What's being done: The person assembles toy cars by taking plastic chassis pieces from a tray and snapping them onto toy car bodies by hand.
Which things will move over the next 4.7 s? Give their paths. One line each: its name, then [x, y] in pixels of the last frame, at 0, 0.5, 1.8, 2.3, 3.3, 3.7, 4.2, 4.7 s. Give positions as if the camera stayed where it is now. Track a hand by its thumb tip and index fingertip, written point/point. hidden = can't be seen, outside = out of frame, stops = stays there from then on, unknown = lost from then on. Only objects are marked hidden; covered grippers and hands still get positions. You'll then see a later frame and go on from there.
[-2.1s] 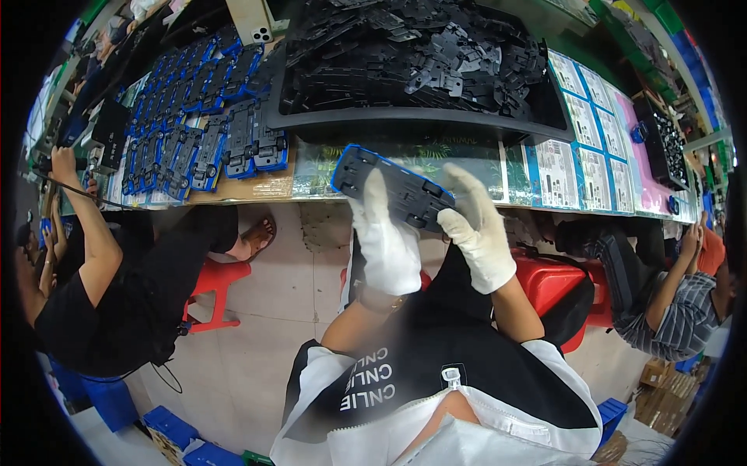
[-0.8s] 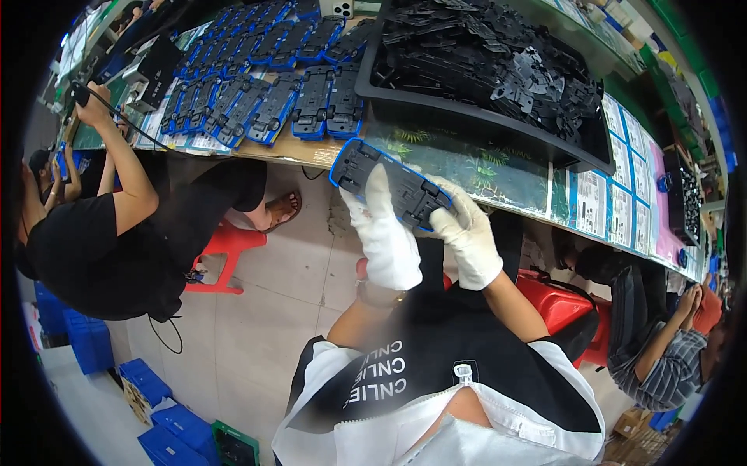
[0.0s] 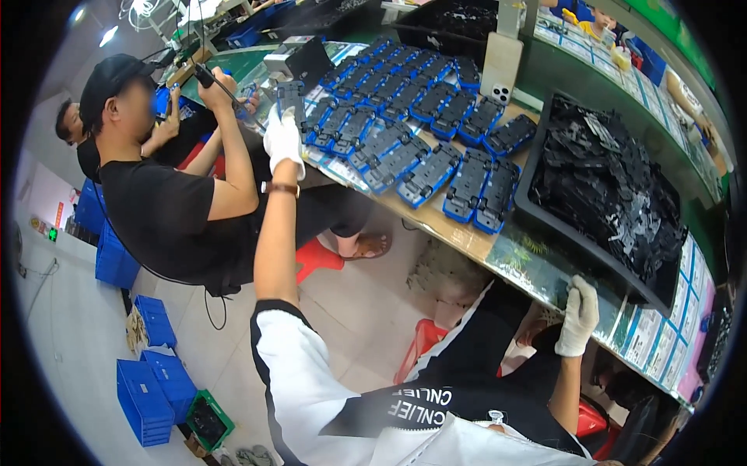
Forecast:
blue toy car body: [708, 321] [708, 321] [708, 321] [708, 321] [704, 309] [631, 318] [575, 309] [554, 304]
left hand: [289, 110]/[276, 105] [307, 108]/[301, 113] [527, 283]/[533, 271] [564, 286]/[541, 299] [557, 287]/[535, 295] [601, 292]/[619, 291] [542, 273]/[566, 277] [518, 276]/[538, 283]
right hand: [573, 292]/[575, 282] [570, 298]/[571, 290] [624, 346]/[630, 337] [691, 345]/[695, 342] [686, 342]/[691, 336] [622, 364]/[624, 353] [645, 205]/[650, 186] [670, 252]/[675, 240]

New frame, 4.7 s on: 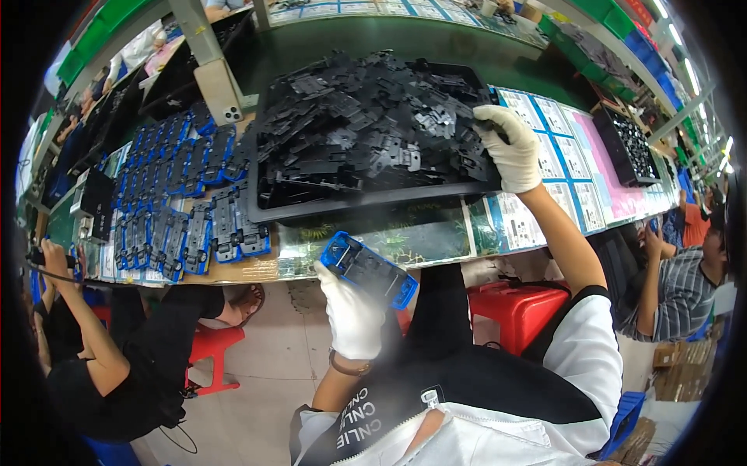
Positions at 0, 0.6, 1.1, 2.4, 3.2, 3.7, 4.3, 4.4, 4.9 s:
blue toy car body: [369, 270] [415, 269] [398, 267] [385, 276] [384, 279] [366, 277] [367, 279] [368, 281] [360, 281]
black plastic chassis piece: hidden hidden [456, 136] [379, 266] [374, 271] [363, 268] [365, 272] stops
left hand: [316, 271]/[351, 258] [343, 256]/[389, 245] [336, 255]/[382, 236] [365, 259]/[372, 246] [353, 258]/[356, 247] [342, 253]/[344, 248] [343, 256]/[340, 252] [345, 260]/[340, 256] [323, 259]/[343, 249]
right hand: [480, 130]/[476, 116] [456, 118]/[445, 104] [457, 147]/[464, 124] [399, 292]/[396, 263] [403, 302]/[401, 258] [401, 291]/[398, 256] [396, 294]/[396, 260] [397, 293]/[397, 260] [403, 289]/[396, 265]

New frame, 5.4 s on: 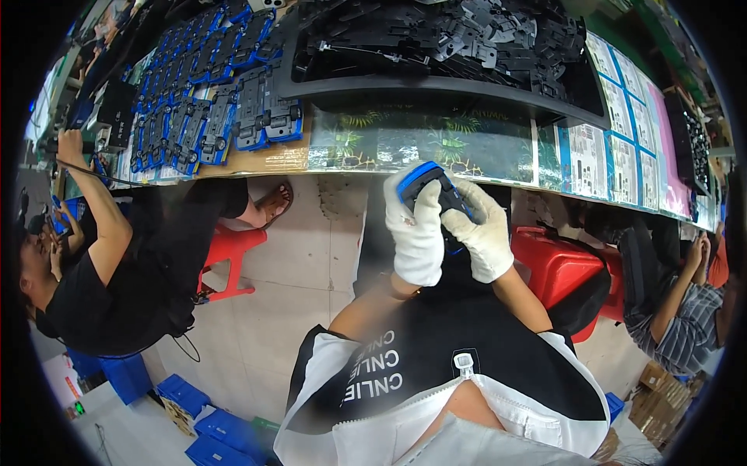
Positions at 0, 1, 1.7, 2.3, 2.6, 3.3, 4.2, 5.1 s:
blue toy car body: [434, 200] [286, 210] [118, 141] hidden hidden hidden hidden hidden
black plastic chassis piece: [437, 204] [280, 216] [119, 137] hidden hidden hidden hidden hidden
left hand: [421, 180]/[421, 173] [266, 216]/[278, 199] [120, 139]/[112, 146] [127, 124]/[124, 131] outside outside outside [449, 130]/[447, 107]
right hand: [440, 216]/[445, 183] [371, 213]/[376, 161] [405, 166]/[399, 148] [393, 172]/[394, 144] [387, 170]/[389, 143] [383, 176]/[386, 151] [421, 197]/[414, 175] [533, 34]/[517, 14]

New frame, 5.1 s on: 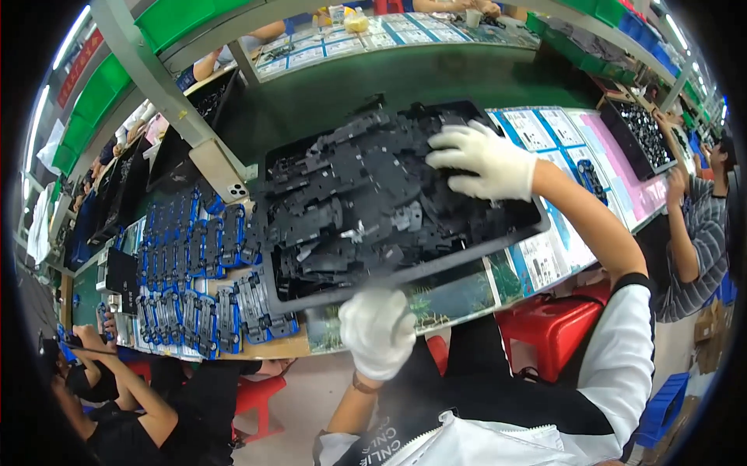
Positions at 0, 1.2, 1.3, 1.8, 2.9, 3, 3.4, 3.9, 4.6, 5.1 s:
blue toy car body: [591, 181] [591, 181] [591, 181] [591, 181] [591, 181] [591, 181] [591, 181] [590, 180] [590, 180] [498, 287]
black plastic chassis piece: hidden hidden hidden [407, 50] [421, 151] stops
left hand: [409, 313]/[402, 299] [395, 299]/[387, 295] [396, 300]/[388, 297] [403, 313]/[399, 317] [402, 316]/[396, 317] [400, 318]/[395, 318] [396, 321]/[394, 323] [379, 310]/[388, 318] [381, 304]/[391, 313] [454, 298]/[493, 264]
right hand: [458, 182]/[440, 166] [382, 133]/[368, 114] [385, 131]/[371, 114] [396, 49]/[372, 32] [406, 125]/[406, 126] [408, 130]/[411, 127] [417, 120]/[422, 115] [424, 80]/[425, 84] [585, 196]/[606, 172] [515, 319]/[516, 256]

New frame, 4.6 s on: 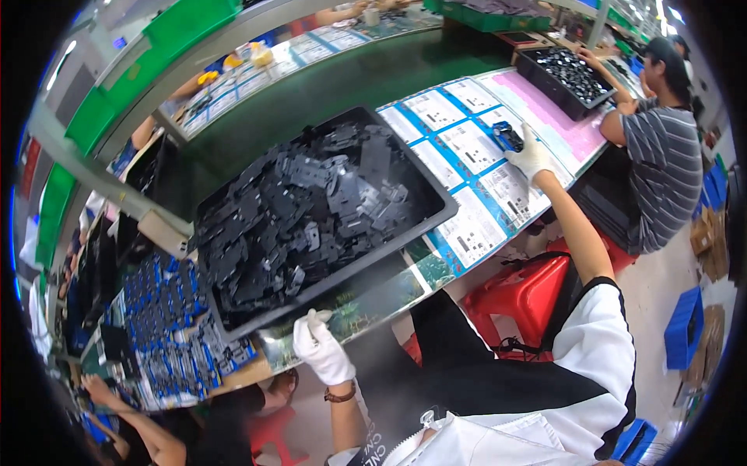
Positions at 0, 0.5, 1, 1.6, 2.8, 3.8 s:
blue toy car body: [508, 137] [399, 276] [365, 313] [356, 326] [334, 344] [335, 340]
left hand: [313, 315]/[327, 321] [355, 297]/[394, 255] [321, 329]/[343, 299] [305, 343]/[337, 309] [304, 355]/[324, 320] [314, 354]/[332, 322]
right hand: [508, 155]/[526, 124] [426, 303]/[407, 242] [381, 154]/[401, 139] [367, 159]/[381, 143] [412, 202]/[413, 174] [364, 360]/[349, 338]

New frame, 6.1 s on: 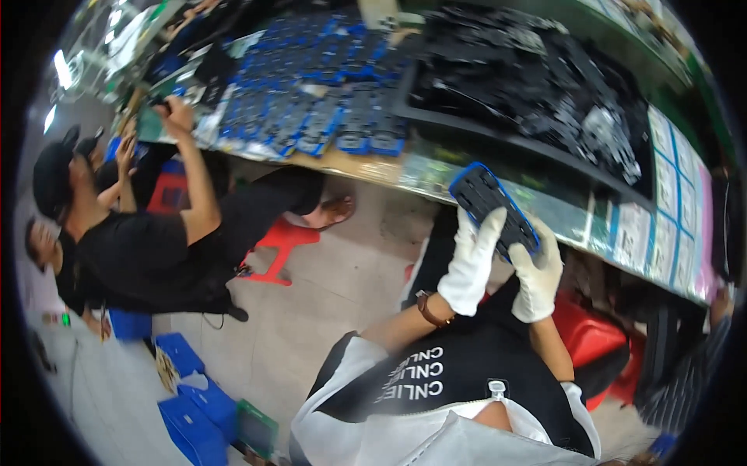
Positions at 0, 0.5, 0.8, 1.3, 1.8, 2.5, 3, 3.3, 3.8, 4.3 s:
blue toy car body: [495, 212] [211, 148] [200, 96] hidden hidden hidden hidden hidden hidden hidden
black plastic chassis piece: [493, 213] [211, 146] hidden hidden hidden hidden hidden hidden hidden hidden
left hand: [496, 219]/[475, 185] [212, 143]/[193, 145] [205, 107]/[187, 97] [222, 110]/[223, 110] [216, 98]/[213, 96] [486, 202]/[492, 190] [499, 191]/[490, 185] [493, 172]/[472, 179] [492, 167]/[473, 178] [484, 160]/[461, 182]
right hand: [510, 247]/[521, 215] [547, 207]/[548, 192] [539, 203]/[537, 192] [536, 209]/[536, 198] [528, 210]/[531, 201] [604, 239]/[603, 235] [641, 195]/[638, 191] [640, 199]/[636, 193] [639, 198]/[634, 193] [638, 200]/[633, 198]

